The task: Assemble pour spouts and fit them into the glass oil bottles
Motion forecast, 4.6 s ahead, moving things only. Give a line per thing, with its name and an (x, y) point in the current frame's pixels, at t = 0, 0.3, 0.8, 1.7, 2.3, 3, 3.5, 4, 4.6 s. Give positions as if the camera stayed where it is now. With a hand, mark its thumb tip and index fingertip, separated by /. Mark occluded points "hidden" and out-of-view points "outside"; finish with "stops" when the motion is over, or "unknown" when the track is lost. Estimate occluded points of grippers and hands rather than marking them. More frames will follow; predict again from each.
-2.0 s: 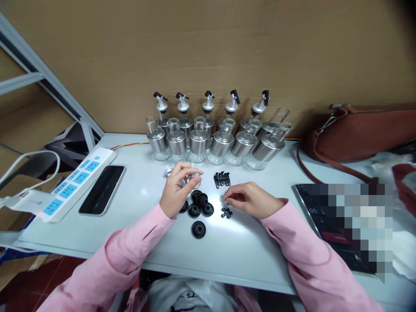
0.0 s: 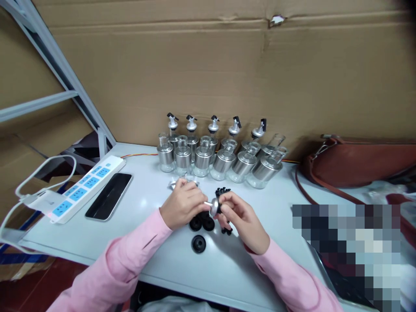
silver pour spout body: (213, 207) (215, 211) (214, 216) (205, 226) (208, 208) (177, 183) hidden hidden hidden
black ribbed rubber stopper: (219, 208) (220, 212) (218, 218) (212, 229) (215, 209) (207, 207) hidden hidden (207, 211)
round black rubber stopper: (198, 244) (198, 244) (198, 244) (198, 244) (198, 244) (198, 244) (198, 244) (197, 239) (197, 235)
left hand: (212, 208)/(206, 206) (213, 218)/(208, 208) (212, 211)/(201, 216) (205, 211)/(185, 222) (202, 201)/(196, 208) (180, 187)/(183, 178) (189, 219)/(191, 191) (201, 257)/(208, 212) (199, 243)/(201, 203)
right hand: (218, 207)/(223, 209) (220, 210)/(221, 210) (216, 215)/(228, 218) (214, 229)/(215, 239) (216, 216)/(215, 221) (209, 215)/(206, 209) (191, 248)/(188, 218) (193, 238)/(201, 211) (217, 236)/(232, 201)

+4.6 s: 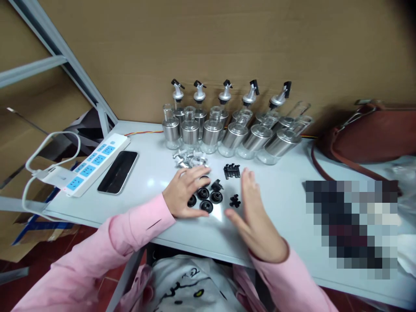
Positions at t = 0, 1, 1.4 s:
black ribbed rubber stopper: (216, 185) (234, 190) (221, 181)
right hand: (226, 208)/(243, 175) (235, 192)/(228, 189) (220, 183)/(213, 175)

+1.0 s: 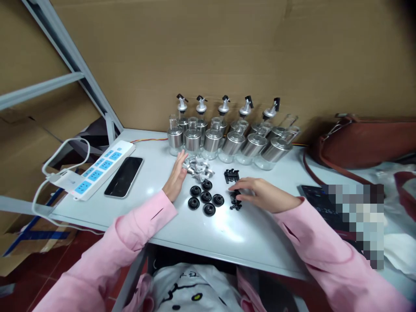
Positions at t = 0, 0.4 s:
black ribbed rubber stopper: (235, 193) (223, 184)
right hand: (236, 195)/(229, 192) (222, 186)/(215, 179)

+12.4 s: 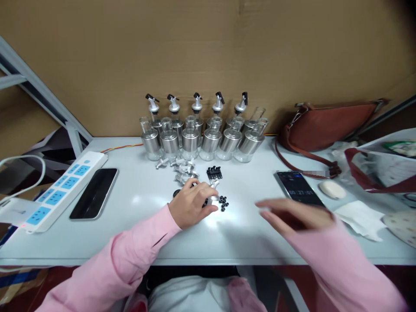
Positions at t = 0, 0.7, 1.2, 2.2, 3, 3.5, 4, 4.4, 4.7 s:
silver pour spout body: (213, 186) (208, 178) (208, 179) (211, 181) (215, 180) (216, 180) (215, 183) (216, 185) (217, 187)
small black spout cap: hidden hidden hidden (219, 189) (222, 177) (221, 178) (222, 179) (223, 181) (224, 184)
left hand: (220, 207)/(219, 196) (213, 196)/(213, 187) (214, 196)/(213, 188) (216, 197)/(214, 190) (219, 200)/(215, 190) (220, 200)/(215, 190) (220, 207)/(216, 193) (221, 207)/(215, 195) (222, 209)/(216, 198)

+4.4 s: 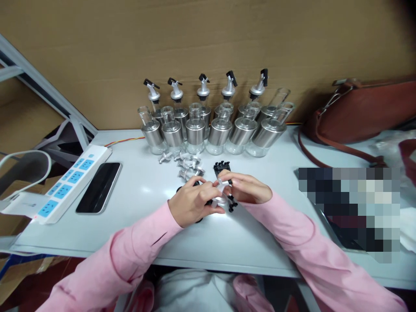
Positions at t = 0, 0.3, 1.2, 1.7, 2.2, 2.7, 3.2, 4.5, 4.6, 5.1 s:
silver pour spout body: (222, 186) (223, 188) (229, 174) (236, 168) (229, 171) (223, 174) (224, 177) (216, 177) (215, 178) (215, 181)
black ribbed rubber stopper: hidden hidden (207, 190) (211, 186) (214, 182) (214, 180) (216, 183) (216, 189) stops
left hand: (227, 212)/(221, 197) (228, 214)/(221, 200) (203, 185)/(208, 182) (209, 189)/(213, 186) (205, 191)/(209, 192) (206, 188)/(208, 188) (207, 188)/(210, 189) (214, 198)/(216, 180) (214, 199)/(216, 181) (215, 197)/(215, 186)
right hand: (232, 180)/(218, 181) (235, 183)/(223, 185) (234, 167)/(224, 168) (239, 160)/(238, 166) (237, 166)/(229, 165) (233, 172)/(229, 170) (233, 174)/(228, 171) (221, 196)/(214, 180) (220, 196)/(214, 182) (220, 196)/(215, 186)

